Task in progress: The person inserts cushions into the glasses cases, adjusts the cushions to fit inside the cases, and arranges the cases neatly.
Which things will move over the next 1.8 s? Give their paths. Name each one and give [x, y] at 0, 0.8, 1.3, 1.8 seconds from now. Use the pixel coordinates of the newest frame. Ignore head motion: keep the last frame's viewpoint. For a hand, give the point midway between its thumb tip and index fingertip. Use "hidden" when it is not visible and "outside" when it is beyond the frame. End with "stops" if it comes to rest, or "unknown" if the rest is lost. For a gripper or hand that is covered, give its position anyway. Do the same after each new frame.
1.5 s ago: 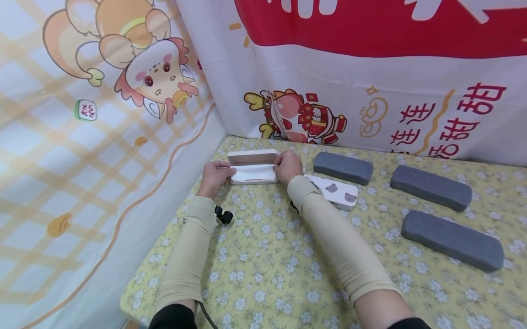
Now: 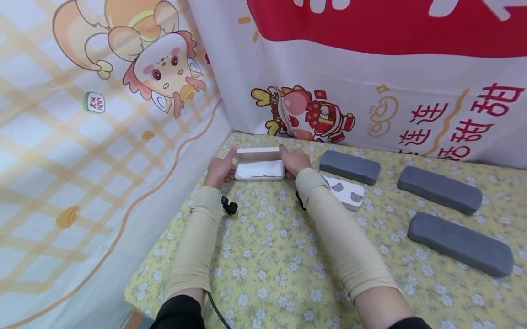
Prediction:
right hand: [283, 151] [280, 158] [283, 166] [283, 166]

